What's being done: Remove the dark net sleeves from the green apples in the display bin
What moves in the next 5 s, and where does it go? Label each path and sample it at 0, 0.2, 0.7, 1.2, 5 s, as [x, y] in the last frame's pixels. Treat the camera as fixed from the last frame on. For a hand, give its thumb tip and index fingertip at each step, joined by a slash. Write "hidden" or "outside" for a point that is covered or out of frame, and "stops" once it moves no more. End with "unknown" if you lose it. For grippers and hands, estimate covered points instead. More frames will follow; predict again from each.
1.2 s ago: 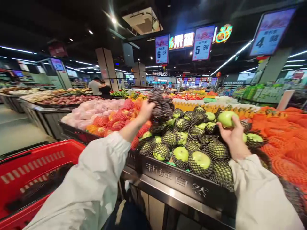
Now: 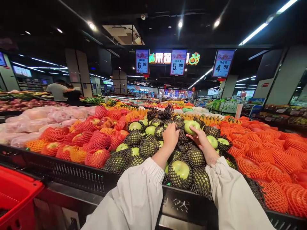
dark net sleeve: hidden [177, 126] [179, 127] [182, 130] [185, 136]
left hand: [179, 130]/[178, 128] [179, 123]/[176, 125] [183, 125]/[179, 126] [183, 124]/[178, 130] unknown
right hand: [188, 127]/[190, 126] [191, 125]/[191, 126] [197, 127]/[192, 124] [200, 122]/[198, 122] [183, 136]/[189, 122]

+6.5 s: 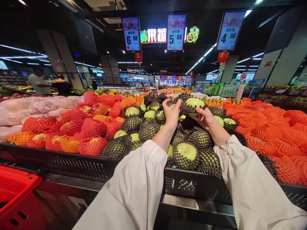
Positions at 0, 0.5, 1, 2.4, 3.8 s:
green apple: [194, 106] [193, 111] [216, 104] hidden hidden
dark net sleeve: [190, 109] [191, 116] [213, 108] hidden hidden
dark net sleeve: hidden hidden hidden [180, 101] [194, 105]
left hand: [181, 98]/[175, 99] [183, 106]/[183, 110] [195, 120]/[195, 118] [179, 108]/[181, 104] [185, 109]/[186, 108]
right hand: [194, 108]/[194, 105] [193, 115]/[191, 105] [205, 101]/[218, 97] [192, 109]/[199, 113] [205, 101]/[204, 95]

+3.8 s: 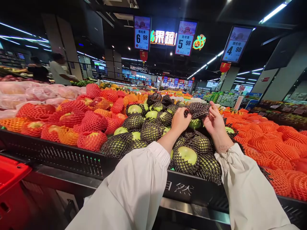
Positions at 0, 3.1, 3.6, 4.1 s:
dark net sleeve: [198, 111] [202, 112] [199, 115] [194, 116]
green apple: [195, 123] [179, 98] [189, 112] [185, 112]
left hand: [188, 114]/[189, 112] [182, 92]/[172, 94] [194, 110]/[187, 106] [191, 107]/[187, 107]
right hand: [209, 108]/[208, 102] [197, 114]/[191, 111] [190, 122]/[189, 116] [190, 121]/[191, 113]

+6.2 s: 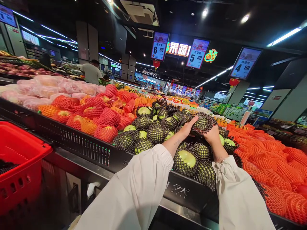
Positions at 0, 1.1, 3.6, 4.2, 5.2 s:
green apple: [201, 123] [192, 119] hidden hidden hidden
dark net sleeve: hidden hidden [208, 123] [202, 119] [203, 128]
right hand: [197, 126]/[197, 123] [190, 131]/[199, 113] [213, 117]/[219, 119] [207, 121]/[205, 117] [209, 121]/[206, 123]

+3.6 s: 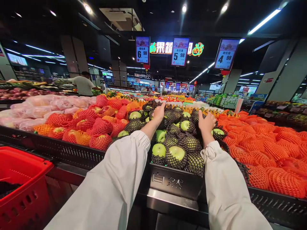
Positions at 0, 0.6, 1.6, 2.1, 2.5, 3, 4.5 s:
dark net sleeve: [197, 116] [187, 115] [189, 122] [193, 122] [192, 122] [192, 122] [168, 120]
left hand: [166, 101]/[169, 106] [183, 117]/[181, 109] [175, 125]/[172, 128] [159, 139]/[160, 134] [164, 139]/[160, 126] [164, 136]/[163, 127] [167, 136]/[167, 127]
right hand: [200, 111]/[206, 111] [191, 116]/[191, 112] [192, 115]/[192, 117] [197, 112]/[195, 115] [195, 112]/[195, 115] [194, 113]/[194, 114] [168, 125]/[166, 116]

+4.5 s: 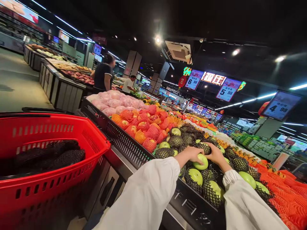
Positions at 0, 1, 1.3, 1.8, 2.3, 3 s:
dark net sleeve: [204, 149] [208, 149] [214, 147] [228, 160] [229, 159] [229, 153]
green apple: [201, 162] [200, 135] [205, 140] [221, 150] [222, 152] [218, 149]
left hand: [204, 166]/[203, 156] [196, 133]/[191, 133] [207, 137]/[196, 136] [222, 148]/[218, 147] [223, 150]/[219, 149] [224, 152]/[213, 146]
right hand: [203, 154]/[203, 144] [202, 164]/[193, 150] [216, 151]/[214, 144] [231, 153]/[228, 149] [236, 153]/[237, 148] [230, 158]/[233, 152]

